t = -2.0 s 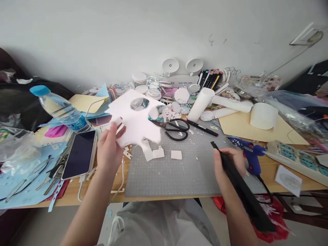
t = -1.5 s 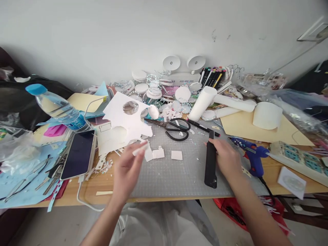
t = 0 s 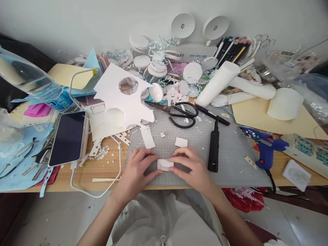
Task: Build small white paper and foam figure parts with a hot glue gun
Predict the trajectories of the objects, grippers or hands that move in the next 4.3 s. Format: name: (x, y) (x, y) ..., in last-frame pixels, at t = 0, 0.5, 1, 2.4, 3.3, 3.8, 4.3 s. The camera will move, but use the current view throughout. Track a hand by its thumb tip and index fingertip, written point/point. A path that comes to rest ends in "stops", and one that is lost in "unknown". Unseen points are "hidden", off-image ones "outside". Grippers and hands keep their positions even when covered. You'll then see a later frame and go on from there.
black utility knife: (214, 147) (214, 147) (214, 147) (208, 192) (189, 185) (185, 182) (194, 194)
small narrow white foam piece: (166, 163) (167, 161) (169, 164) (174, 163) stops
small white foam rectangle: (163, 166) (162, 162) (159, 151) stops
left hand: (161, 170)/(161, 158) (158, 164)/(159, 155) (172, 166)/(175, 172) (170, 167)/(174, 162) stops
right hand: (172, 166)/(167, 161) (174, 163)/(172, 159) (181, 173)/(181, 165) (206, 190)/(196, 189) (193, 198)/(191, 175) (186, 195)/(182, 174) (202, 210)/(197, 183)

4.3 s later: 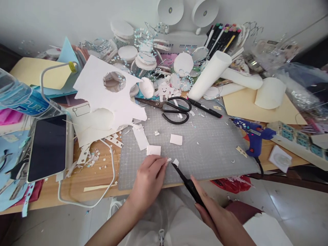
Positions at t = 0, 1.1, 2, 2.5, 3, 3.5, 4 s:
black utility knife: (192, 189) (226, 143) stops
small narrow white foam piece: (169, 161) (163, 168) (172, 160) (167, 159) (184, 147) (191, 146) (174, 156)
small white foam rectangle: (154, 150) (154, 150) (167, 161) (166, 160) (169, 158) (161, 155) (163, 157)
left hand: (165, 165)/(170, 162) (167, 171)/(159, 169) (162, 166)/(161, 158) (162, 163)/(163, 155) (163, 162)/(164, 155) (162, 165)/(155, 176) (165, 163)/(162, 148)
right hand: (200, 204)/(194, 179) (188, 159)/(187, 144) (180, 162)/(178, 161) (175, 162)/(169, 160) (188, 151)/(185, 147) (194, 151)/(198, 143) (179, 161)/(180, 150)

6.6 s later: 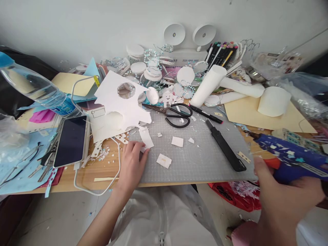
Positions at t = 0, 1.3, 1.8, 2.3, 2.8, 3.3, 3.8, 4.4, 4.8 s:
blue hot glue gun: hidden (192, 154) (190, 153) (220, 174) (218, 175) (218, 180) (219, 179) (219, 184) (218, 183)
small narrow white foam piece: hidden (171, 175) (172, 176) (161, 172) (163, 177) (163, 176) (162, 175) stops
left hand: (147, 150)/(146, 146) (177, 190)/(173, 166) (173, 189)/(172, 168) (165, 183)/(164, 162) (166, 190)/(167, 166) (166, 192)/(166, 166) (165, 189)/(165, 164) stops

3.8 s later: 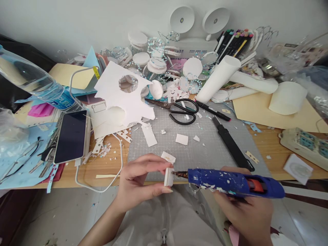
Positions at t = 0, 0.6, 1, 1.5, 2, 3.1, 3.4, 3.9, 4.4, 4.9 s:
blue hot glue gun: (234, 184) (236, 191) (236, 191) (234, 188) (282, 166) (273, 146) stops
small narrow white foam piece: (169, 177) (169, 176) (169, 176) (168, 174) (162, 169) (159, 160) (158, 160) (160, 161) (163, 166) (164, 166)
small white foam rectangle: (169, 157) (169, 157) (169, 157) (169, 157) (169, 157) (169, 157) (168, 160) (172, 161) (184, 165) (177, 165)
left hand: (172, 192)/(172, 165) (171, 191)/(171, 165) (172, 191)/(172, 165) (171, 189)/(170, 164) (165, 180)/(163, 160) (160, 165)/(160, 155) (159, 163)/(161, 156) (158, 164)/(162, 156) (164, 174)/(164, 157) (164, 174)/(161, 155)
right hand: (212, 181)/(223, 194) (210, 183)/(218, 187) (214, 180)/(220, 187) (214, 179)/(221, 180) (256, 162)/(260, 165) (235, 177)/(237, 181) (171, 170)/(174, 157) (174, 169)/(172, 157) (186, 178)/(191, 162) (181, 179)/(183, 166)

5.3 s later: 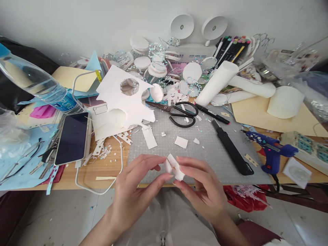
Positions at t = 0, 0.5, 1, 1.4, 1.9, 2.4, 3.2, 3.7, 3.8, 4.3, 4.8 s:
small narrow white foam piece: (169, 166) (171, 166) (171, 166) (172, 171) (169, 167) (165, 152) (168, 155) (164, 145) (162, 138) (165, 140) (165, 140)
small white foam rectangle: (176, 167) (174, 165) (172, 165) (172, 170) (170, 165) (165, 152) (168, 155) (164, 145) (162, 138) (165, 140) (165, 140)
white paper strip: (150, 137) (150, 137) (150, 137) (150, 137) (150, 137) (150, 137) (143, 135) (125, 125) (125, 134) (168, 168) (168, 168)
left hand: (166, 177)/(167, 161) (172, 175)/(173, 162) (161, 164)/(164, 160) (170, 174)/(166, 181) (169, 168)/(168, 178) (165, 152)/(160, 161) (143, 131)/(141, 135) (122, 111)/(124, 128) (124, 127)/(125, 139) (168, 161)/(172, 149) (166, 156)/(177, 150)
right hand: (179, 182)/(180, 171) (176, 180)/(177, 167) (178, 175)/(179, 160) (175, 172)/(176, 174) (173, 168)/(173, 172) (205, 147)/(202, 160) (189, 155)/(188, 158) (172, 164)/(170, 167) (171, 155)/(168, 158) (187, 150)/(174, 144) (187, 172)/(177, 150)

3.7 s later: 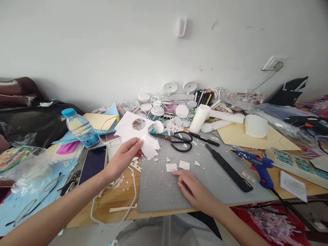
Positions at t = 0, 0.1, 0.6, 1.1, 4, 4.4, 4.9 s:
white paper strip: (148, 148) (148, 155) (178, 180) (178, 180) (183, 180) (181, 185) (178, 186)
left hand: (144, 141)/(144, 152) (145, 151)/(144, 161) (178, 177)/(178, 166) (175, 170)/(182, 165) (173, 177)/(170, 181) (160, 177)/(159, 178) (173, 181)/(176, 185)
right hand: (181, 184)/(180, 188) (179, 176)/(176, 179) (189, 165)/(180, 161) (193, 183)/(182, 164) unknown

